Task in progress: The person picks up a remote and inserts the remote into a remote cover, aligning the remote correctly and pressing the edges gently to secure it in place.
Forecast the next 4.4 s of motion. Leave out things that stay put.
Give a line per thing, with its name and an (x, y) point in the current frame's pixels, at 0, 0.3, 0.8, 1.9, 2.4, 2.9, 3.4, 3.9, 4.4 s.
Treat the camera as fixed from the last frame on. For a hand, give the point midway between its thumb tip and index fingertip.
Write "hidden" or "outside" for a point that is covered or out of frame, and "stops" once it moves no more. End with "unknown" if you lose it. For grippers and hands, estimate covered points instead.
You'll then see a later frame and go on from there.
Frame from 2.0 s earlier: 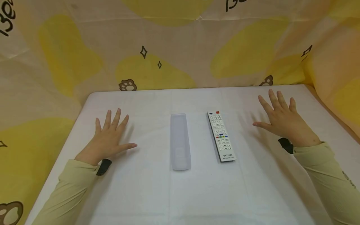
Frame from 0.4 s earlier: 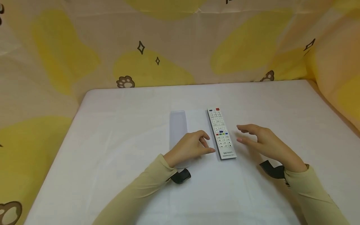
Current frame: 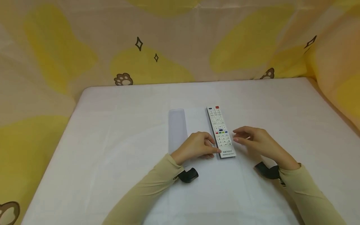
white and purple remote control: (220, 131) (220, 131) (220, 131) (222, 126) (222, 126) (222, 126) (223, 126) (225, 125) (226, 125)
left hand: (215, 149) (215, 151) (215, 148) (216, 144) (217, 144) (220, 146) (221, 146) stops
right hand: (232, 137) (229, 139) (227, 142) (227, 140) (226, 141) (224, 144) (223, 143) (224, 142) (223, 140)

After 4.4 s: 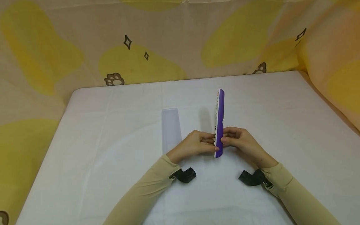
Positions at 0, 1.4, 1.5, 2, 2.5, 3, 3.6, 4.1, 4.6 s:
white and purple remote control: (219, 122) (216, 127) (216, 127) (215, 126) (215, 127) stops
left hand: (217, 144) (216, 145) (216, 144) (213, 143) (210, 141) (209, 141) (209, 139) (208, 138) (205, 128)

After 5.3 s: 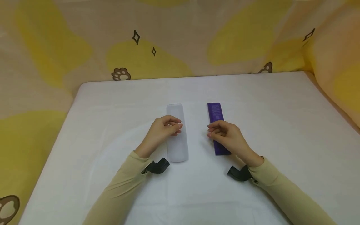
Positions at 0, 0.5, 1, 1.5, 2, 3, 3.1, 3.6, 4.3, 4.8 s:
left hand: (179, 124) (164, 130) (167, 136) (172, 136) (175, 138) (179, 138) (179, 138) (178, 137) (173, 136) (173, 136)
right hand: (207, 132) (190, 132) (187, 137) (187, 136) (187, 136) (182, 139) (181, 139) (180, 141) (189, 132) (190, 134)

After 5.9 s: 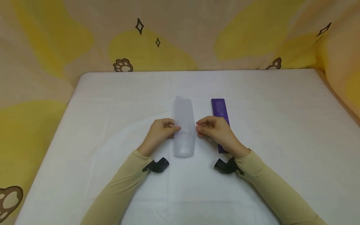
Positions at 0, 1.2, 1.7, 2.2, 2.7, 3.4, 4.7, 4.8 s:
left hand: (176, 127) (187, 128) (213, 134) (217, 135) (215, 136) (215, 132) stops
right hand: (196, 127) (231, 123) (231, 125) (230, 127) (224, 131) (220, 129) stops

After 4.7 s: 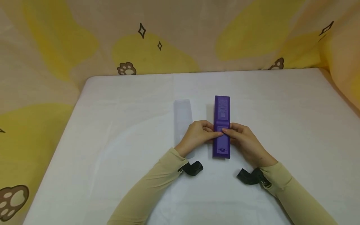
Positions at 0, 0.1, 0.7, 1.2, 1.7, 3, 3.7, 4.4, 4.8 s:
translucent silicone remote cover: (183, 127) (183, 127) (183, 127) (183, 127) (183, 127) (183, 127) (191, 131) (190, 121) (188, 115)
left hand: (217, 133) (217, 134) (216, 134) (216, 134) (216, 134) (169, 125) (189, 127) (186, 117) (185, 112)

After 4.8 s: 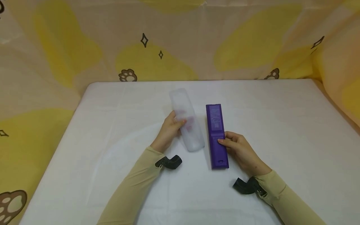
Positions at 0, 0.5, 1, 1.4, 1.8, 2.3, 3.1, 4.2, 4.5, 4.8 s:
white and purple remote control: (217, 136) (215, 138) (214, 140) (212, 142) (211, 145) (210, 147) (209, 149) (209, 148) (210, 147) (211, 146)
translucent silicone remote cover: (187, 120) (183, 116) (179, 113) (177, 111) (177, 111) (177, 112) (179, 111) (185, 110) stops
left hand: (183, 117) (180, 114) (176, 111) (175, 110) (174, 110) (175, 109) (177, 108) (185, 111) (184, 112) (188, 117)
right hand: (214, 140) (214, 141) (214, 143) (211, 145) (210, 148) (210, 150) (209, 153) (209, 149) (210, 148) (211, 147)

